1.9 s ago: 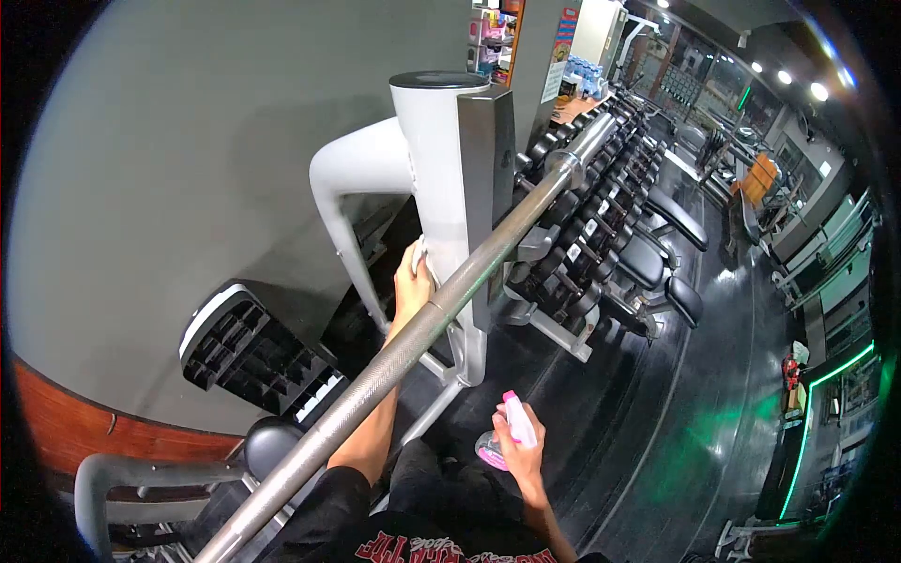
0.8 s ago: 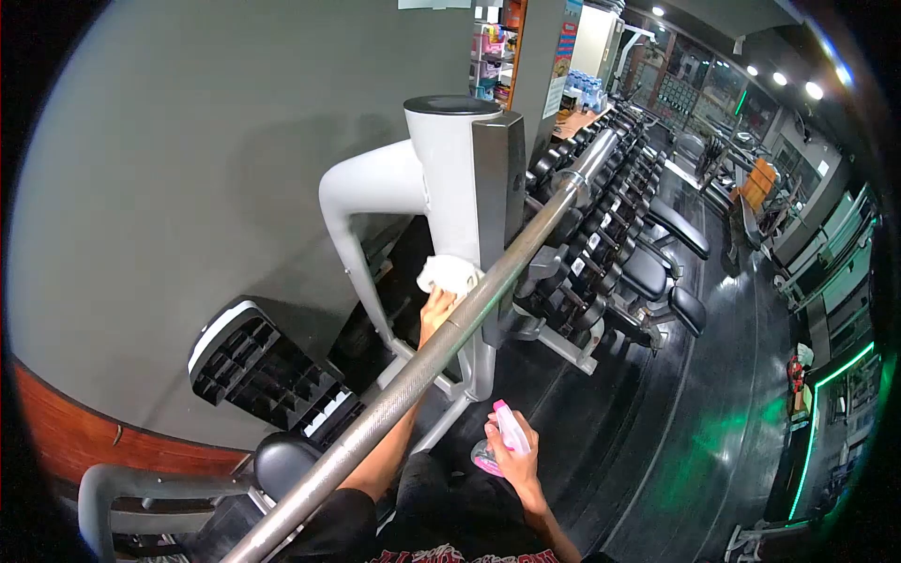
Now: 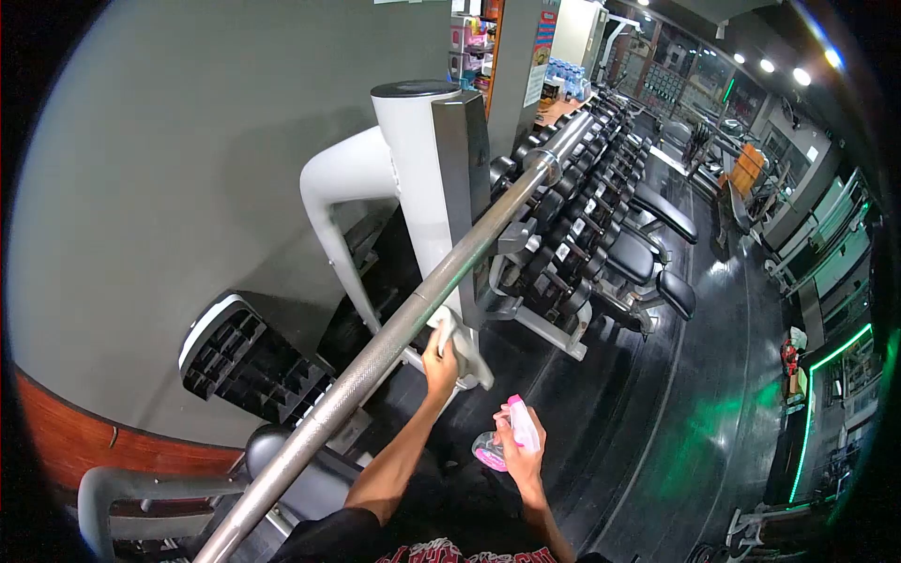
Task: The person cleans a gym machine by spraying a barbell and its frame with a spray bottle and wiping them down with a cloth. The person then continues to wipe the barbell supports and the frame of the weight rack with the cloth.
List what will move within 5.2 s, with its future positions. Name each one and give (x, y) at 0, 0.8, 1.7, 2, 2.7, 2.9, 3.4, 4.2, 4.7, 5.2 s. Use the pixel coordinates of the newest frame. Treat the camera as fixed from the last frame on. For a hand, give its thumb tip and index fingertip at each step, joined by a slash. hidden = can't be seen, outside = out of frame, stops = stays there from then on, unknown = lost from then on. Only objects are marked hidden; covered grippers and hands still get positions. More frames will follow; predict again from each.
white cleaning cloth: (459, 342) (456, 359) (423, 428) (421, 427) (414, 411) (413, 404) (402, 260) (438, 346) (454, 344) (416, 297)
pink and white spray bottle: (508, 435) (523, 434) (504, 440) (498, 449) (491, 443) (494, 436) (504, 434) (509, 434) (509, 425) (510, 427)
left hand: (449, 342)/(445, 322) (444, 357)/(450, 336) (407, 416)/(424, 414) (401, 413)/(421, 411) (395, 397)/(416, 396) (393, 386)/(412, 387) (419, 301)/(414, 286) (431, 352)/(426, 334) (451, 368)/(452, 350) (434, 340)/(425, 314)
right hand: (500, 420)/(502, 409) (512, 423)/(520, 409) (491, 433)/(495, 424) (486, 433)/(494, 433) (476, 428)/(486, 428) (479, 423)/(486, 420) (492, 428)/(499, 422) stops

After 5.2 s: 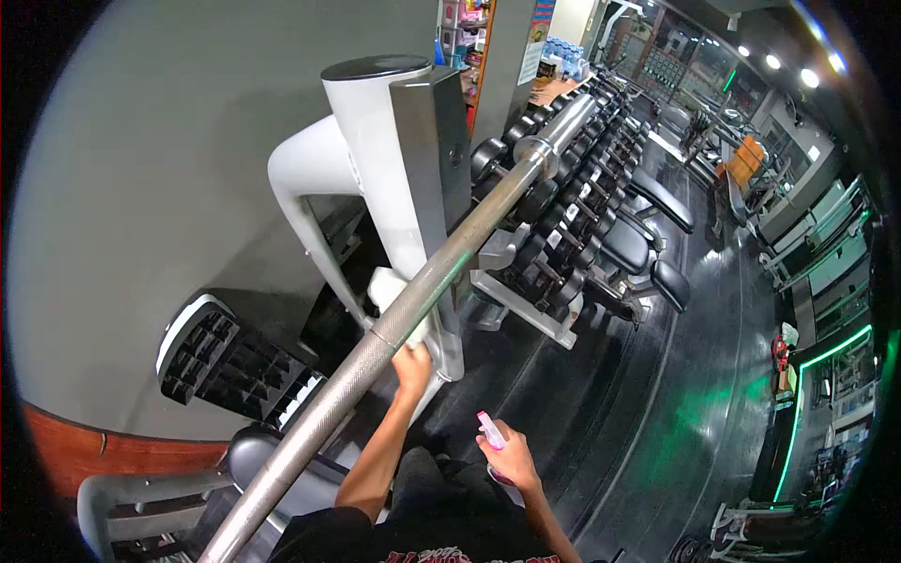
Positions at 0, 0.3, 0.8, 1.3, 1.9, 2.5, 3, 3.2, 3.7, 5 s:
white cleaning cloth: (393, 298) (441, 350) (416, 344) (440, 362) (451, 365) (452, 344) (454, 350) (456, 366) (408, 319) (410, 345)
pink and white spray bottle: (493, 439) (488, 439) (491, 451) (470, 479) (512, 466) (548, 460) (553, 444) stops
left hand: (412, 345)/(403, 317) (437, 374)/(446, 352) (405, 344)/(394, 324) (431, 366)/(428, 346) (436, 366)/(429, 356) (467, 360)/(463, 341) (464, 368)/(465, 355) (463, 387)/(463, 372) (431, 346)/(413, 326) (416, 357)/(412, 344)
right hand: (480, 437)/(486, 430) (473, 438)/(479, 429) (478, 448)/(485, 440) (456, 479)/(462, 468) (502, 469)/(507, 458) (539, 466)/(542, 455) (544, 451)/(546, 440) (546, 446)/(546, 435) (536, 446)/(534, 435) (539, 449)/(537, 438)

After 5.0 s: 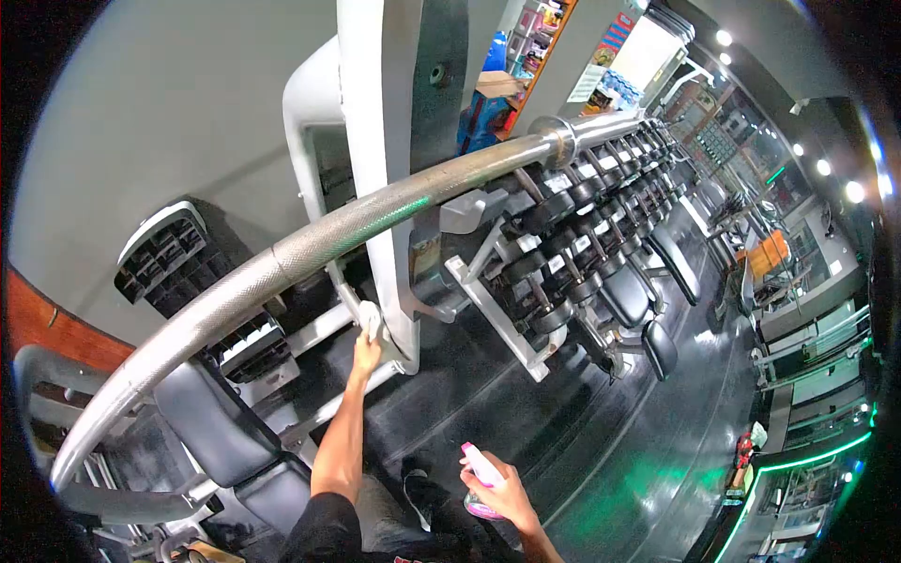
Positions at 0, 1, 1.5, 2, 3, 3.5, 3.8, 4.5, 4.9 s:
white cleaning cloth: (370, 320) (401, 351) (498, 480) (510, 463) (573, 315) (431, 199) (485, 138) (539, 104) (536, 135)
pink and white spray bottle: (483, 479) (502, 512) (527, 529) (508, 507) (402, 440) (383, 445) (367, 433) (358, 434) (356, 448)
left hand: (372, 335)/(373, 320) (395, 370)/(398, 342) (468, 488)/(489, 463) (497, 484)/(500, 445) (445, 455)/(406, 377) (418, 469)/(411, 399) (396, 457)/(382, 390) (389, 451)/(376, 388) (388, 466)/(368, 405)
right hand: (464, 474)/(466, 461) (479, 515)/(478, 497) (510, 537)/(499, 506) (501, 505)/(496, 481) (597, 342)/(635, 316) (474, 213)/(439, 166) (522, 133)/(503, 63) (572, 126)/(565, 90) (546, 150)/(535, 123)

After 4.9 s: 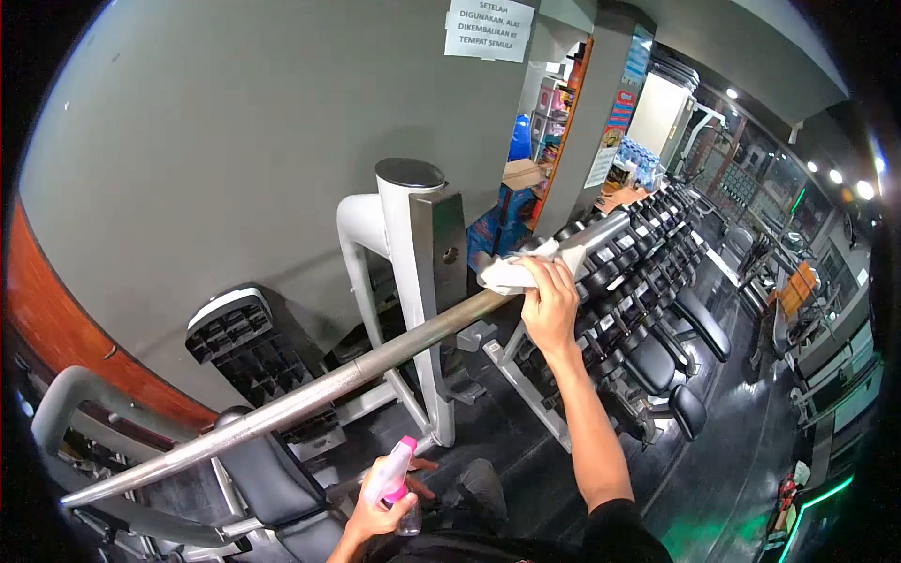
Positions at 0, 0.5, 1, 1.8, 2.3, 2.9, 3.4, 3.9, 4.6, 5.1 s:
white cleaning cloth: (524, 272) (569, 302) (509, 296) (518, 356) (467, 385) (452, 377) (470, 378) (442, 387) (413, 430) (445, 389)
pink and white spray bottle: (397, 483) (407, 481) (417, 483) (401, 484) (403, 488) (420, 485) (411, 494) (415, 500) (415, 498) (407, 505)
left hand: (417, 496)/(407, 456) (427, 493)/(419, 454) (434, 496)/(430, 458) (420, 496)/(413, 459) (423, 499)/(417, 462) (438, 498)/(439, 460) (429, 503)/(426, 463) (432, 510)/(429, 473) (431, 507)/(431, 471) (424, 513)/(421, 476)
right hand: (531, 281)/(521, 264) (591, 287)/(609, 263) (509, 275)/(511, 252) (524, 371)/(546, 349) (488, 375)/(507, 359) (461, 384)/(461, 364) (491, 369)/(498, 352) (462, 392)/(451, 375) (434, 430)/(420, 410) (467, 389)/(455, 374)

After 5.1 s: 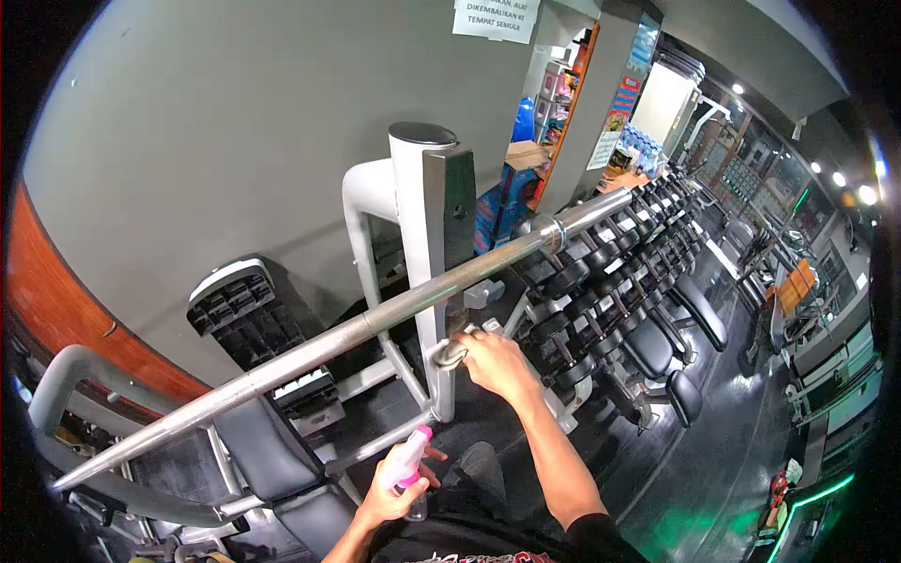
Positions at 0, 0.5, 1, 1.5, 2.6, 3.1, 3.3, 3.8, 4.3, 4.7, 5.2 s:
white cleaning cloth: (449, 353) (523, 330) (442, 381) (456, 382) (519, 387) (555, 362) (567, 351) (571, 341) (569, 221) (615, 200) (572, 227)
pink and white spray bottle: (410, 470) (399, 469) (417, 463) (412, 461) (478, 379) (525, 339) (543, 325) (562, 310) (535, 347) (534, 353) (533, 355)
left hand: (427, 479)/(425, 440) (419, 479)/(414, 442) (434, 475)/(432, 437) (433, 470)/(430, 432) (505, 374)/(497, 364) (542, 341)/(539, 331) (559, 328)/(557, 318) (579, 312)/(579, 301) (558, 348)/(557, 338) (558, 352)/(559, 342) (557, 355)/(558, 345)
right hand: (470, 354)/(459, 338) (532, 335)/(542, 325) (456, 392)/(457, 374) (458, 383)/(465, 376) (523, 391)/(529, 387) (562, 366)/(565, 359) (572, 357)/(575, 351) (584, 344)/(583, 337) (570, 249)/(573, 223) (630, 218)/(624, 199) (590, 248)/(581, 232)

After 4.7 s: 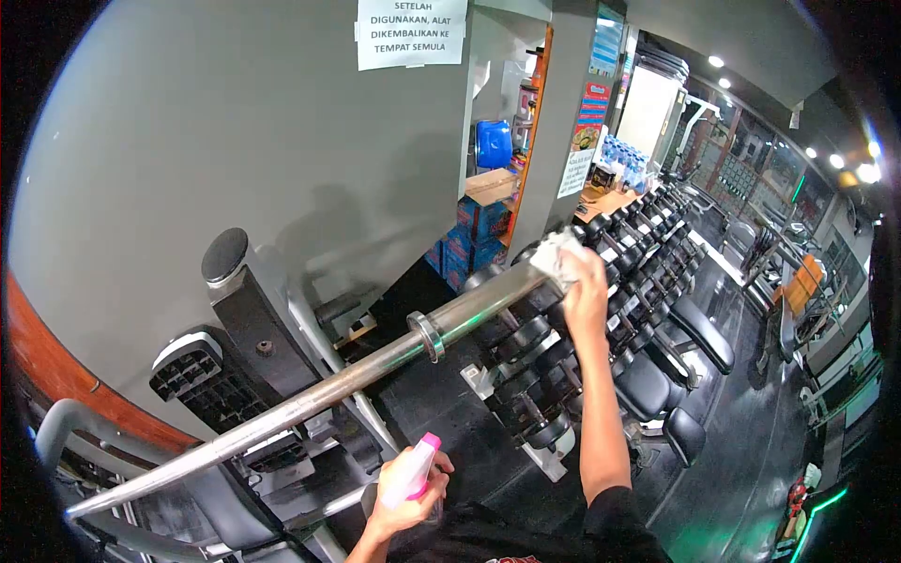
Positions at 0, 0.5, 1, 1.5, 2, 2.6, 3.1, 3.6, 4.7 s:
white cleaning cloth: (555, 258) (474, 315) (573, 215) (570, 244) (428, 316) (524, 230) (547, 230) (470, 295) (427, 324)
pink and white spray bottle: (411, 479) (409, 482) (411, 494) (410, 492) (416, 488) (410, 495) (399, 494) (406, 478) (399, 489)
left hand: (445, 477)/(446, 467) (444, 480)/(443, 471) (442, 495)/(441, 484) (445, 493)/(443, 482) (448, 489)/(446, 477) (440, 497)/(441, 486) (433, 496)/(434, 485) (437, 479)/(439, 469) (431, 490)/(431, 479)
right hand: (577, 279)/(566, 255) (506, 337)/(482, 324) (589, 219)/(595, 208) (581, 258)/(587, 235) (470, 318)/(444, 297) (533, 224)/(543, 219) (565, 242)/(573, 219) (513, 307)/(493, 281) (453, 334)/(433, 305)

